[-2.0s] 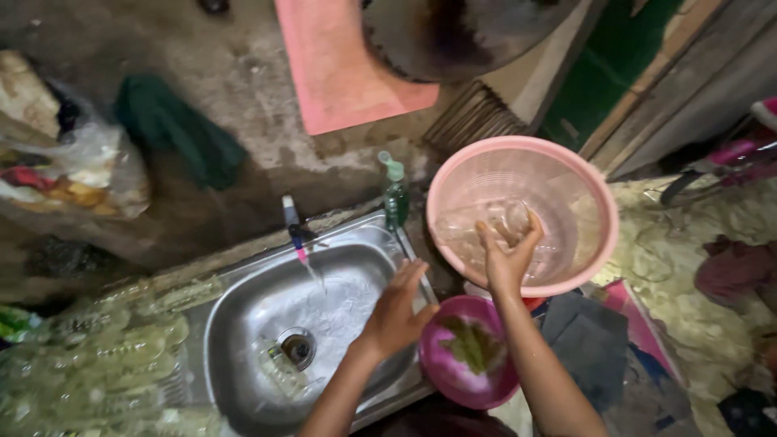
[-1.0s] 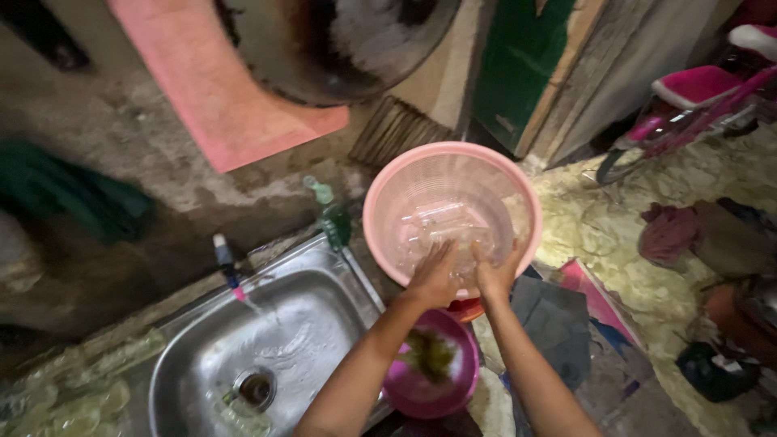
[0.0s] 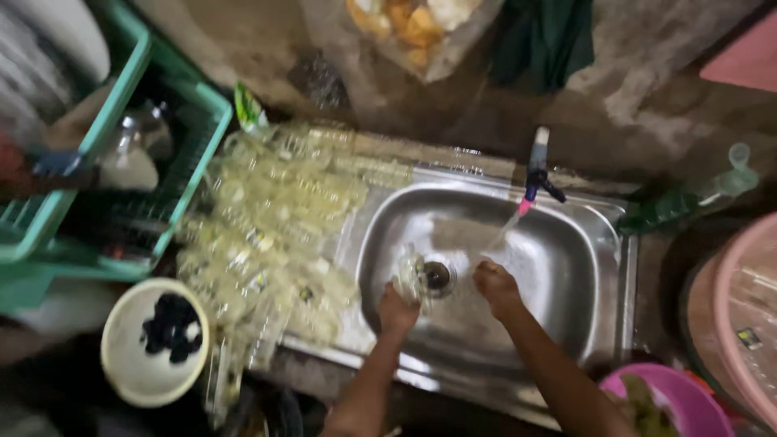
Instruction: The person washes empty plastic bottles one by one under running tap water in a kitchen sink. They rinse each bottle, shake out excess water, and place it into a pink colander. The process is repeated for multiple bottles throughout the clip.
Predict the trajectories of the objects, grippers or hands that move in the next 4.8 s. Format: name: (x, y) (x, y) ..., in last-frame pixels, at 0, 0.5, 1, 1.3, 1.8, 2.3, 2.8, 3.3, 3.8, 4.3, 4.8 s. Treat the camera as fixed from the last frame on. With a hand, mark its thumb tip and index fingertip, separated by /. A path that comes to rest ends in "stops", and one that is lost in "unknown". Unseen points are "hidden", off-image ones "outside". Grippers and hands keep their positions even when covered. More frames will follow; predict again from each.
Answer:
clear plastic bottle: outside (764, 368) stops
clear plastic bottle: (409, 277) (424, 278) (480, 225) (490, 219) (515, 277) (510, 260) (499, 255) (490, 280) (498, 281) (480, 257) (468, 271)
left hand: (419, 301)/(389, 281) (443, 299)/(421, 287) (483, 231)/(485, 236) (482, 221)/(493, 228) (510, 234)/(508, 230) (516, 242)/(503, 209) (470, 277)/(459, 260) (463, 275)/(489, 290) (445, 263)/(472, 256) (460, 259)/(440, 213) (410, 240)/(444, 245)
right hand: (474, 265)/(478, 268) (504, 230)/(500, 227) (490, 239)/(509, 218) (495, 235)/(511, 224) (505, 319)/(514, 282) (493, 300)/(508, 266) (486, 292)/(503, 259) (477, 312)/(488, 272) (552, 241)/(548, 235) (538, 237)/(520, 249) (529, 241)/(537, 228)

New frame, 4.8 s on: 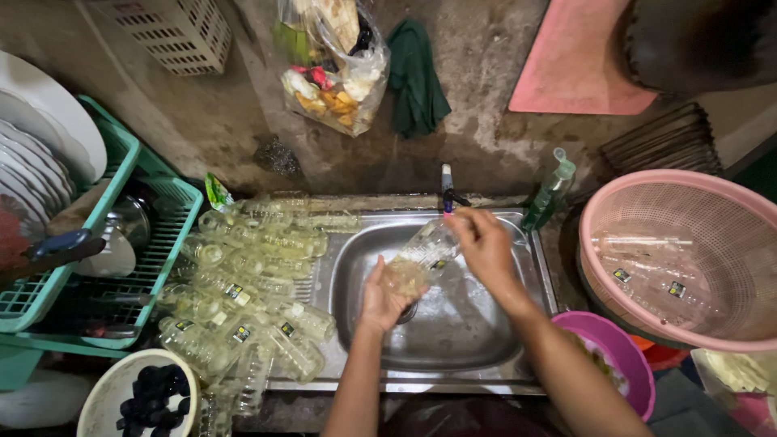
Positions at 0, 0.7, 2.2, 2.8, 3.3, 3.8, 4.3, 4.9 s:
clear plastic bottle: (421, 259) (430, 251) (453, 264) (454, 262) (455, 262) (449, 266) (428, 226) (425, 240)
left hand: (378, 257)/(405, 261) (442, 252)/(411, 223) (439, 308)/(442, 309) (439, 306)/(445, 309) (440, 306)/(442, 308) (426, 307)/(436, 305) (410, 243)/(392, 229) (399, 264)/(420, 260)
right hand: (452, 223)/(456, 216) (447, 272)/(439, 274) (444, 258)/(454, 248) (447, 253)/(457, 244) (447, 252)/(456, 245) (446, 257)/(456, 252) (466, 254)/(453, 258) (427, 231)/(436, 218)

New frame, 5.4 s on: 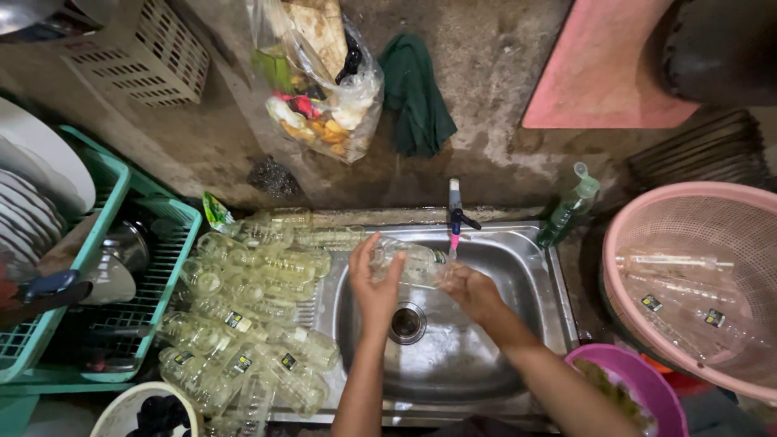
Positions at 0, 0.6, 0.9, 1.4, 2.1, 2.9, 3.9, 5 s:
clear plastic bottle: (409, 263) (423, 259) (421, 257) (477, 243) (668, 264) stops
clear plastic bottle: (297, 376) (297, 376) (297, 376) hidden hidden (293, 369) (421, 274) (471, 278)
left hand: (400, 256)/(378, 237) (435, 256)/(413, 229) (439, 260)/(418, 230) (513, 282)/(496, 239) (590, 337)/(581, 302) (310, 365)/(258, 379) (424, 272)/(422, 277) (436, 246)/(450, 252)
right hand: (458, 267)/(446, 263) (456, 274)/(442, 271) (451, 277)/(440, 273) (484, 292)/(499, 263) (604, 294)/(595, 295) (368, 335)/(366, 333) (448, 276)/(452, 264) (475, 294)/(494, 268)

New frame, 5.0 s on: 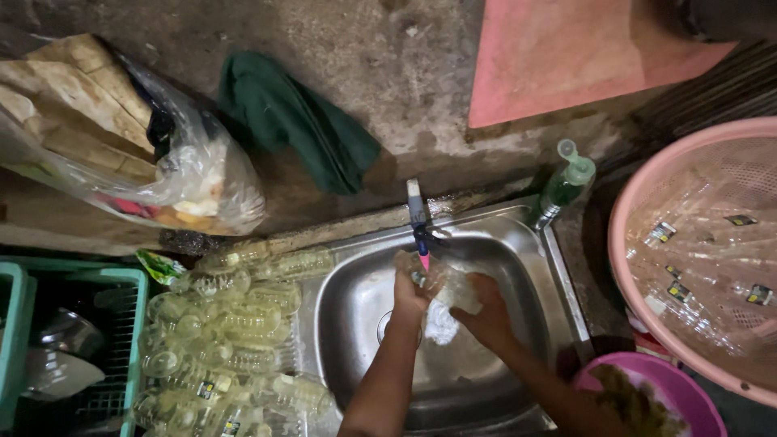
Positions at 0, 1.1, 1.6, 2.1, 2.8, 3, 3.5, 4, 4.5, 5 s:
clear plastic bottle: (447, 289) (438, 308) (435, 307) (435, 303) (430, 305) (431, 306) (430, 307) (414, 314) (399, 303) (397, 305)
left hand: (405, 253)/(421, 256) (441, 312)/(427, 290) (441, 310)/(423, 284) (440, 307)/(421, 282) (410, 312)/(438, 312) (409, 313)/(437, 313) (409, 314)/(433, 315) (387, 325)/(387, 317) (352, 320)/(366, 309) (361, 328)/(353, 303)
right hand: (452, 310)/(469, 276) (443, 338)/(450, 308) (438, 333)/(442, 307) (436, 329)/(441, 303) (432, 329)/(439, 299) (436, 323)/(439, 302) (441, 273)/(439, 263) (449, 278)/(445, 263) (443, 273)/(440, 262) (443, 277)/(440, 271)

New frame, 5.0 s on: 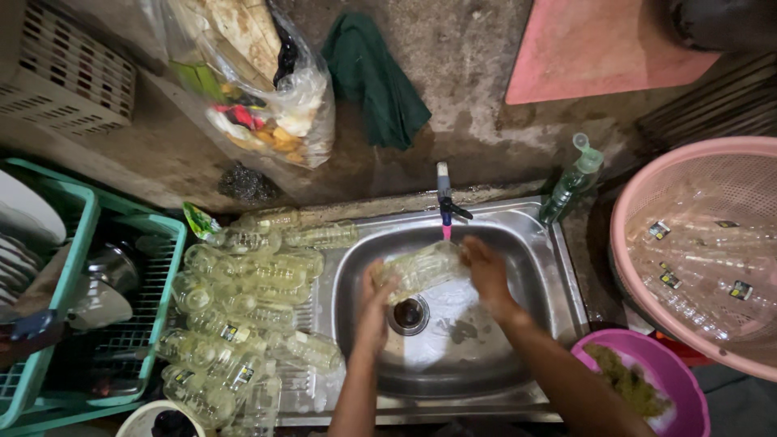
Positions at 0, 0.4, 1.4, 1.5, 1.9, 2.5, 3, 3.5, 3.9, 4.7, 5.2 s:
clear plastic bottle: (421, 269) (424, 273) (422, 275) (424, 274) (416, 262) (468, 249) (434, 281) (438, 282) (440, 282) (429, 271) (409, 297)
left hand: (392, 277)/(384, 259) (384, 274)/(379, 259) (430, 281)/(404, 248) (431, 280)/(405, 247) (417, 273)/(394, 244) (430, 255)/(446, 258) (415, 293)/(430, 294) (417, 292)/(435, 291) (420, 290)/(438, 290) (433, 276)/(408, 248) (400, 293)/(418, 287)
right hand: (464, 253)/(460, 249) (462, 261)/(455, 261) (449, 274)/(440, 271) (451, 271)/(443, 267) (450, 253)/(443, 255) (520, 225)/(511, 224) (440, 260)/(447, 243) (444, 254)/(449, 237) (444, 254)/(448, 240) (456, 283)/(443, 269) (403, 280)/(403, 266)

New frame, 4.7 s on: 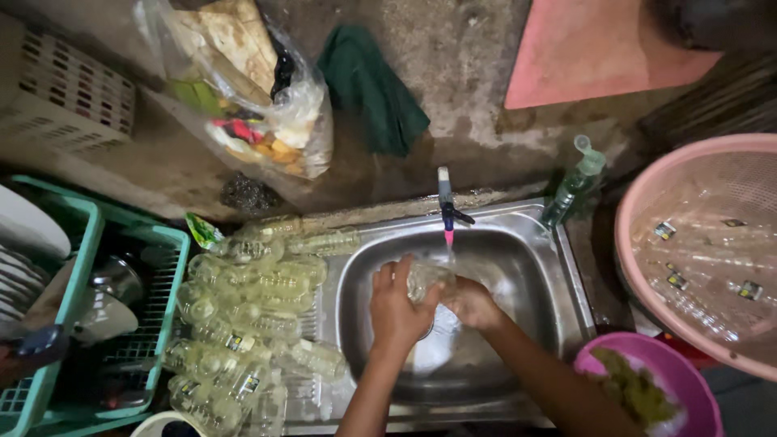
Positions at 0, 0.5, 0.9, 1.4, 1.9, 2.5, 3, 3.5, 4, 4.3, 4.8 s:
clear plastic bottle: (429, 283) (409, 308) (403, 281) (426, 275) (671, 243) hidden hidden (686, 231) stops
clear plastic bottle: (316, 357) (316, 357) (316, 357) (316, 357) (316, 357) (316, 357) (301, 349) (382, 301) (424, 254) (450, 258) (461, 267)
left hand: (433, 288)/(407, 260) (400, 303)/(419, 296) (391, 284)/(369, 263) (443, 281)/(418, 244) (416, 317)/(408, 300) (377, 333)/(360, 316) (327, 339)/(285, 368) (402, 298)/(381, 315) (430, 253)/(436, 261) (433, 240)/(445, 245) (419, 240)/(438, 244)
right hand: (456, 292)/(443, 279) (402, 293)/(402, 278) (449, 265)/(442, 264) (419, 301)/(435, 262) (630, 230)/(620, 243) (388, 339)/(378, 318) (366, 363)/(361, 345) (411, 315)/(418, 295) (440, 259)/(445, 250) (450, 272)/(472, 248) (480, 284)/(484, 267)

